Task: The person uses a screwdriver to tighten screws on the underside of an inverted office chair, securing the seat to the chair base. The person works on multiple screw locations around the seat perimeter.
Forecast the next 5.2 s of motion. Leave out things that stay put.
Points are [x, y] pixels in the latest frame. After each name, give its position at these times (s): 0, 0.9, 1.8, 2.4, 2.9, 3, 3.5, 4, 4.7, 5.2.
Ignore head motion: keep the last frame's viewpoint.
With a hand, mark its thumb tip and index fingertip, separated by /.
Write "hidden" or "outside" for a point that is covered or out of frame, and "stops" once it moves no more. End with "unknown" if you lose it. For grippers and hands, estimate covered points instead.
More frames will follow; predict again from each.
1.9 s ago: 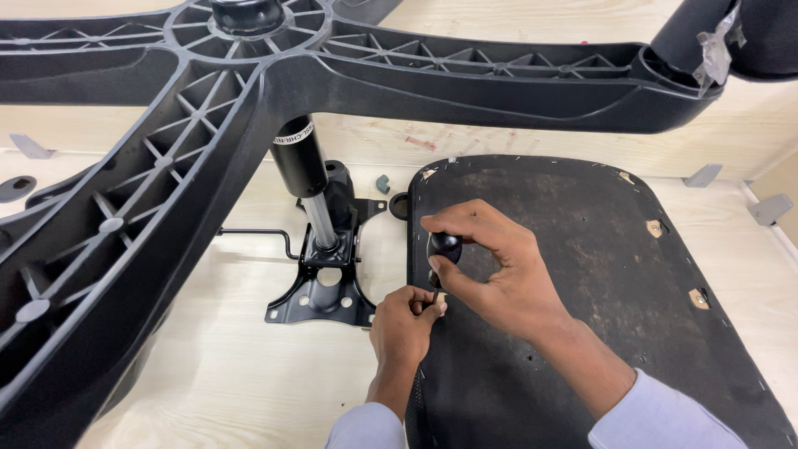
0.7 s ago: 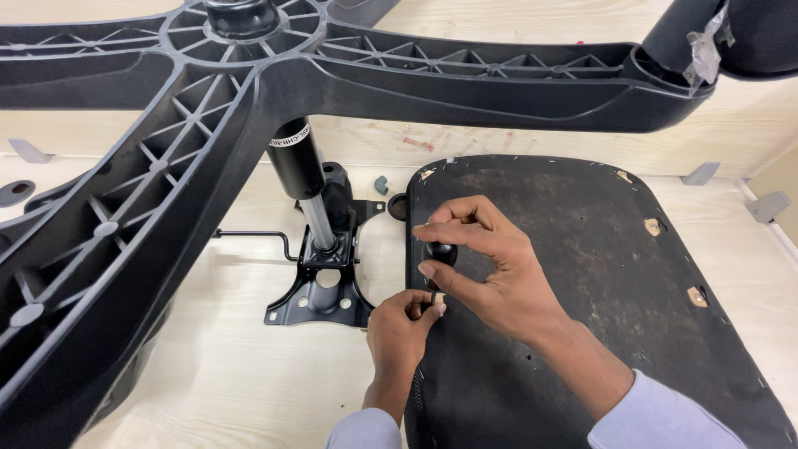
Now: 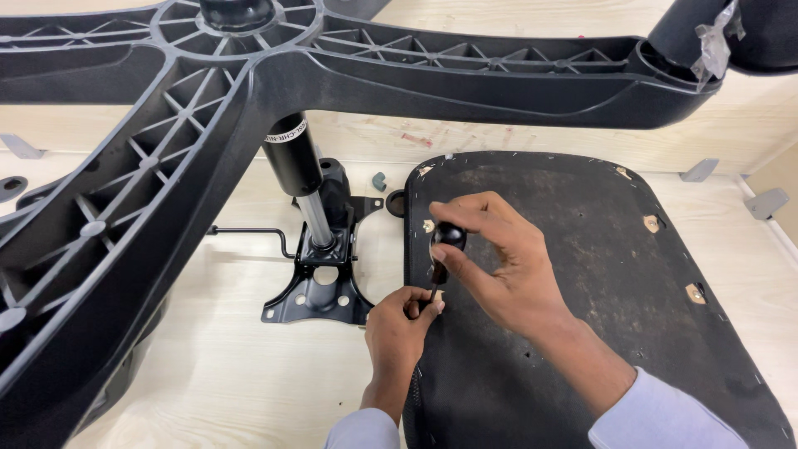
right hand: [434, 255]/[432, 212] [426, 269]/[418, 235] [439, 260]/[418, 228] [428, 265]/[419, 231] [427, 268]/[416, 227] [427, 267]/[416, 229] [428, 261]/[418, 224] [429, 261]/[421, 222] [446, 244]/[426, 217] [444, 253]/[423, 222]

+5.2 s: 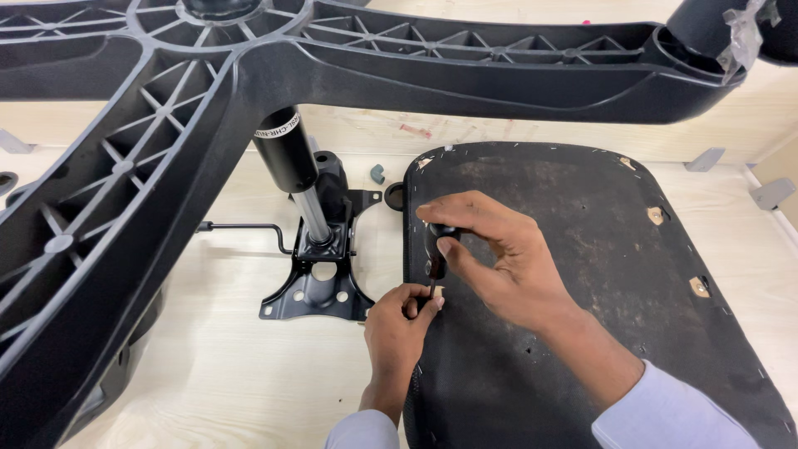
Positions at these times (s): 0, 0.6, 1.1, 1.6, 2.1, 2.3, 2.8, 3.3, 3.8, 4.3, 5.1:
black-handled screwdriver: [438, 256] [436, 258] [437, 257] [441, 256] [443, 252] [447, 250] [453, 245] [463, 236] [449, 272] [455, 273] [457, 270]
long metal screw: hidden hidden hidden hidden hidden hidden hidden [388, 288] [342, 289] [372, 304] [379, 306]
left hand: [441, 303]/[429, 300] [441, 303]/[427, 300] [441, 303]/[428, 301] [440, 303]/[428, 299] [442, 302]/[431, 300] [442, 302]/[429, 303] [441, 290]/[423, 300] [384, 273]/[379, 269] [345, 291]/[338, 276] [375, 306]/[374, 289] [384, 316]/[385, 303]
right hand: [445, 250]/[424, 218] [441, 254]/[416, 218] [421, 265]/[410, 217] [426, 254]/[421, 209] [432, 256]/[427, 209] [448, 247]/[437, 189] [451, 236]/[450, 184] [499, 207]/[513, 172] [486, 244]/[493, 225] [494, 251]/[499, 237] [497, 248]/[506, 236]

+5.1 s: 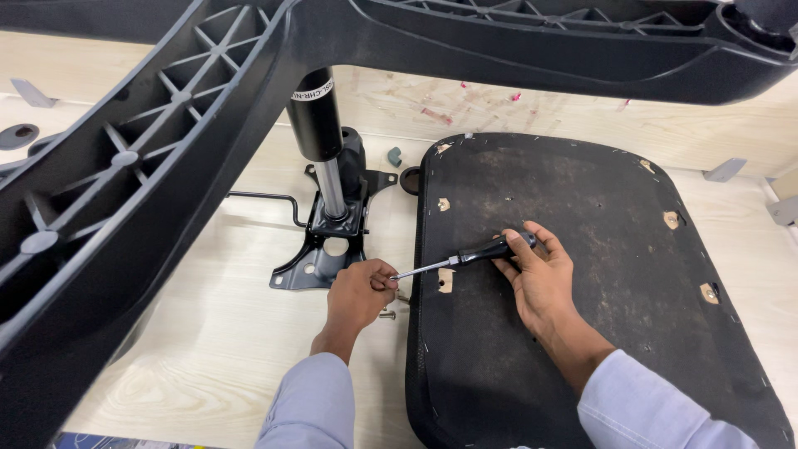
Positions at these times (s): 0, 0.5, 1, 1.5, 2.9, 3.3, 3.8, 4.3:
black-handled screwdriver: [470, 256] [514, 193] [496, 161] [489, 157] [476, 146] [476, 145] [487, 149] [486, 151]
black five-legged chair base: [284, 6] [284, 6] [284, 6] [284, 6] [284, 6] [284, 6] [284, 6] outside
left hand: [392, 295]/[395, 282] [412, 234]/[407, 209] [441, 222]/[430, 176] [441, 223]/[433, 178] [445, 221]/[436, 182] [443, 222]/[435, 183] [479, 178]/[461, 122] [457, 69]/[485, 52]
right hand: [514, 236]/[524, 226] [552, 169]/[559, 158] [510, 137]/[525, 111] [494, 134]/[510, 111] [475, 120]/[488, 127] [479, 120]/[489, 107] [495, 123]/[501, 120] [499, 128]/[510, 111]

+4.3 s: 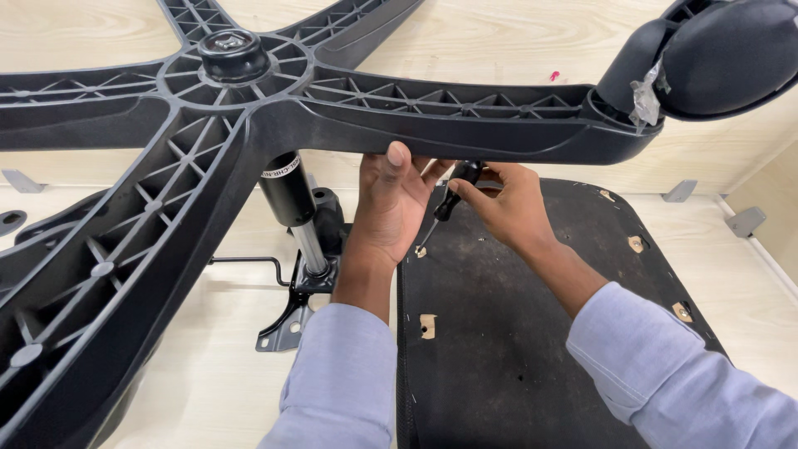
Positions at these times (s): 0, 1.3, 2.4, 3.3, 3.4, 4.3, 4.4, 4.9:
left hand: [396, 156]/[425, 134] [426, 149]/[425, 135] [435, 163]/[431, 134] [412, 281]/[417, 237] [418, 280]/[417, 238] [421, 283]/[416, 240] [420, 281]/[416, 241] [425, 277]/[416, 237]
right hand: [455, 186]/[464, 169] [459, 191]/[468, 156] [445, 203]/[452, 166] [433, 191]/[444, 155] [434, 189]/[443, 155] [431, 182]/[430, 156] [427, 181]/[433, 151] [430, 184]/[431, 158]

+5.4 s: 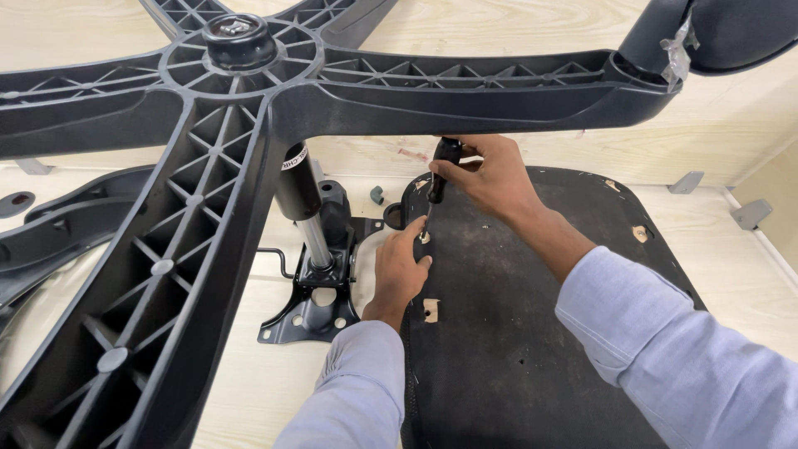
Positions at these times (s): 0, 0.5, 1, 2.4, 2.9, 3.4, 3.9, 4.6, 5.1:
left hand: [428, 261]/[422, 219] [428, 224]/[429, 214] [436, 219]/[438, 204] [453, 200]/[424, 177] [430, 249]/[425, 232] stops
right hand: [432, 165]/[438, 140] [436, 167]/[439, 151] [428, 167]/[426, 148] [424, 165]/[428, 148] [419, 176]/[428, 142] [413, 172]/[418, 140] [416, 160]/[417, 134] [407, 171]/[411, 142] [413, 167]/[413, 135]

